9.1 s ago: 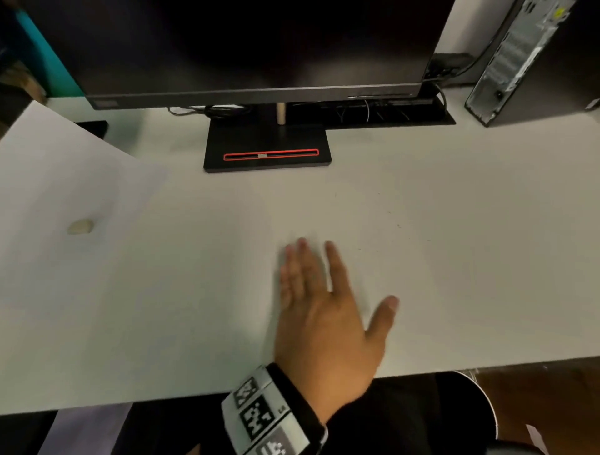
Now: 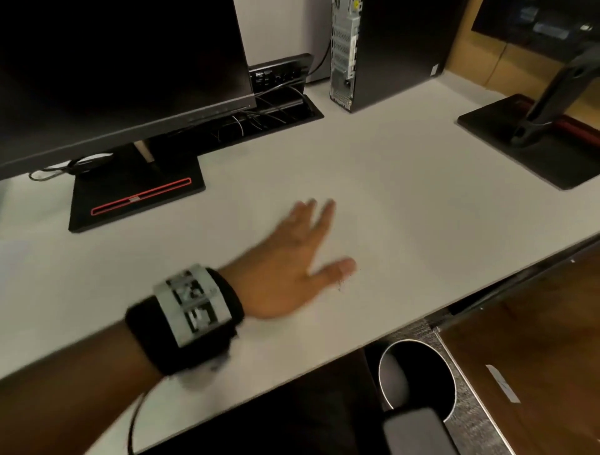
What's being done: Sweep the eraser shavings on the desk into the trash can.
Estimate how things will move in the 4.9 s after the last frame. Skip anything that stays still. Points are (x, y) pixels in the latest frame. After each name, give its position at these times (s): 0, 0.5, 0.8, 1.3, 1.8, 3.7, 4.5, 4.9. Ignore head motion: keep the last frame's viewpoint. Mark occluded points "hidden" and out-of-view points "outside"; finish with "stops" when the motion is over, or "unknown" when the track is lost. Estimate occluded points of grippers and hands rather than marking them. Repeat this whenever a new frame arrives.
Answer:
round black trash can with white rim: (417, 379) (417, 379) (417, 379) (417, 379) (417, 379) (417, 379) (434, 358) (448, 342)

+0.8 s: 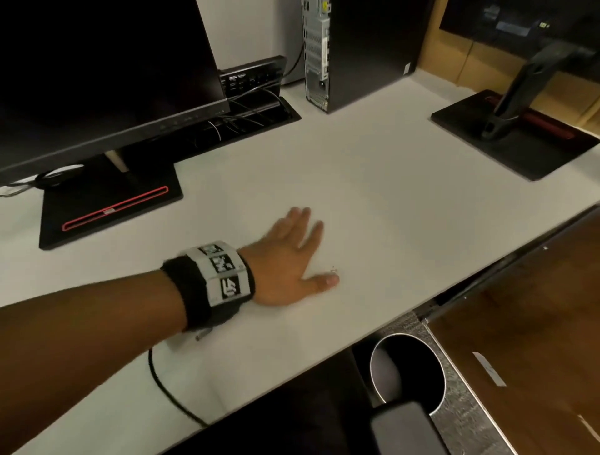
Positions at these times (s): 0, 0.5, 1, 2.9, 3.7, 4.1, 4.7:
round black trash can with white rim: (408, 372) (408, 372) (408, 372) (408, 372) (421, 351) (432, 335) (470, 321)

